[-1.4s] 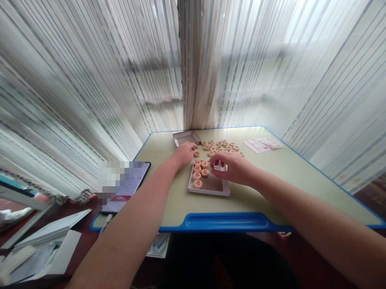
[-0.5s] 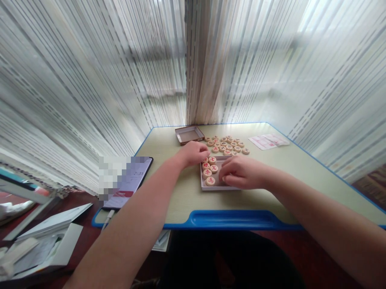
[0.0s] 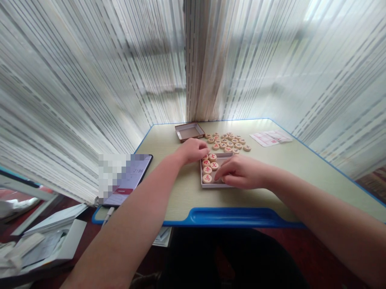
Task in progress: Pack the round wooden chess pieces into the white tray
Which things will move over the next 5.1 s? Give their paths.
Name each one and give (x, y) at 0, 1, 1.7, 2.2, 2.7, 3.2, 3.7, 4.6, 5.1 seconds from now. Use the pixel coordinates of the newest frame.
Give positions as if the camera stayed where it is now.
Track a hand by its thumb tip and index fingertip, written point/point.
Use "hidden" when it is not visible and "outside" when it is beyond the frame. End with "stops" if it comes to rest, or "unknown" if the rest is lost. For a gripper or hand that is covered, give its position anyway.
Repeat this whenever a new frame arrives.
right hand: (225, 178)/(214, 184) (220, 168)/(215, 165) (217, 169)/(212, 169) (218, 168)/(214, 169) (217, 167)/(214, 166) (215, 168)/(215, 166) (215, 166)/(214, 166) (215, 166)/(214, 166) (215, 172)/(213, 174)

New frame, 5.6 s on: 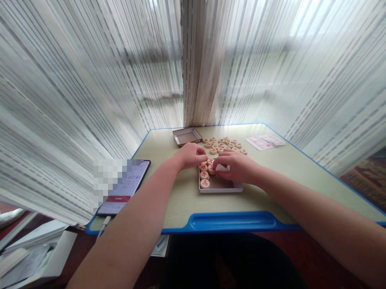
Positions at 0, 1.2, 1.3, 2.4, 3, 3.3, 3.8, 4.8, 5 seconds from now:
round wooden chess piece with red character: hidden hidden hidden hidden hidden (230, 152) (228, 151) (224, 164) (223, 167)
round wooden chess piece with red character: hidden hidden hidden (199, 152) (197, 153) (197, 154) (198, 146) (195, 148) (199, 145)
left hand: (207, 158)/(206, 160) (208, 154)/(203, 160) (206, 154)/(204, 160) (197, 152)/(202, 152) (197, 154)/(200, 154) (198, 155)/(199, 155) (200, 149)/(201, 143) (199, 143)/(197, 146) (203, 141)/(202, 142)
right hand: (218, 171)/(214, 170) (216, 180)/(209, 182) (217, 180)/(209, 182) (230, 151)/(224, 154) (230, 157)/(225, 158) (231, 156)/(222, 152) (228, 155)/(222, 150) (227, 167)/(221, 165) (226, 172)/(220, 170)

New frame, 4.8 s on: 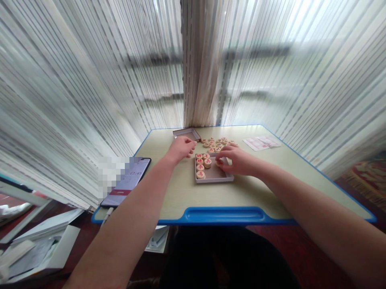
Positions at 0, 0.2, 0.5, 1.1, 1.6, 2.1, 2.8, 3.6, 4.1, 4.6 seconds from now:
round wooden chess piece with red character: (220, 162) (217, 165) (215, 173) (210, 172) stops
round wooden chess piece with red character: (193, 147) (197, 144) (198, 144) (198, 145) (198, 145) (210, 152) (212, 156) (211, 155) (212, 156) (210, 159)
left hand: (197, 142)/(195, 145) (200, 141)/(199, 142) (201, 143)/(201, 143) (201, 145)/(200, 145) (201, 145)/(200, 145) (211, 156)/(213, 151) (217, 157)/(215, 157) (211, 155)/(213, 155) (210, 155)/(212, 158) (212, 153)/(208, 163)
right hand: (222, 165)/(217, 163) (221, 170)/(216, 168) (219, 169)/(211, 170) (212, 171)/(211, 171) (212, 170)/(212, 169) (215, 156)/(213, 154) (213, 162)/(212, 157) stops

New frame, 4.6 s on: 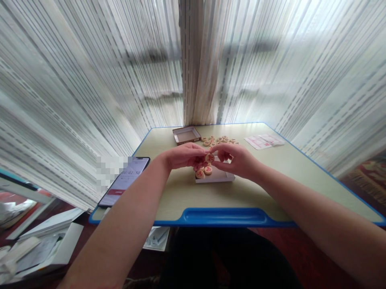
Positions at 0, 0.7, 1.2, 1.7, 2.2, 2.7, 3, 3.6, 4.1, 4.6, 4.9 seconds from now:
round wooden chess piece with red character: (209, 158) (209, 169) (207, 170) stops
left hand: (211, 152)/(207, 163) (203, 137)/(203, 145) (202, 136)/(200, 144) (201, 136)/(200, 143) (201, 135)/(198, 142) (203, 142)/(201, 147) (202, 141)/(201, 147) (203, 141)/(201, 147) (203, 141)/(202, 148) (200, 144)/(198, 148) (205, 140)/(208, 146)
right hand: (213, 162)/(210, 154) (212, 173)/(212, 167) (210, 172)/(210, 167) (209, 170)/(209, 169) (211, 170)/(208, 167) (213, 159)/(213, 163) (213, 161)/(213, 164) (205, 177)/(199, 177) (202, 174)/(200, 177) (215, 148)/(209, 148) (221, 146)/(212, 144)

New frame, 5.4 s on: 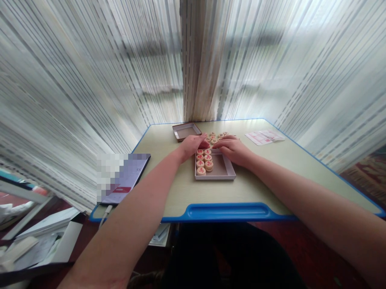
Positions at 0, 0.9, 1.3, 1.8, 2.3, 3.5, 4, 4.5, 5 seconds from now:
round wooden chess piece with red character: hidden (223, 147) (227, 147) (221, 155) (220, 164) (224, 170) (226, 174) (224, 169) (216, 173)
left hand: (210, 132)/(210, 146) (206, 132)/(209, 143) (206, 132)/(207, 143) (205, 133)/(205, 144) (206, 134)/(205, 144) (214, 148)/(209, 152) stops
right hand: (221, 146)/(213, 148) (230, 146)/(220, 148) (227, 147)/(224, 146) (221, 155)/(216, 157) (227, 165)/(216, 167) (225, 170)/(225, 169) (228, 175)/(226, 174) (223, 169)/(227, 169) (217, 174)/(217, 173)

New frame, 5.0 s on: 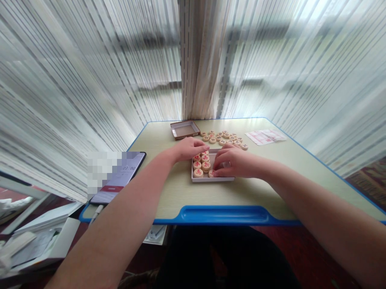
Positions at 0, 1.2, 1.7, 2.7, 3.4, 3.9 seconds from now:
left hand: (211, 148)/(207, 153) (211, 149)/(207, 152) (211, 148)/(207, 152) (199, 134)/(201, 138) (198, 136)/(198, 141) (207, 137)/(202, 132)
right hand: (214, 174)/(215, 173) (214, 175)/(214, 172) (213, 175)/(214, 173) (216, 135)/(213, 137) (210, 136)/(211, 134) (212, 132)/(211, 129)

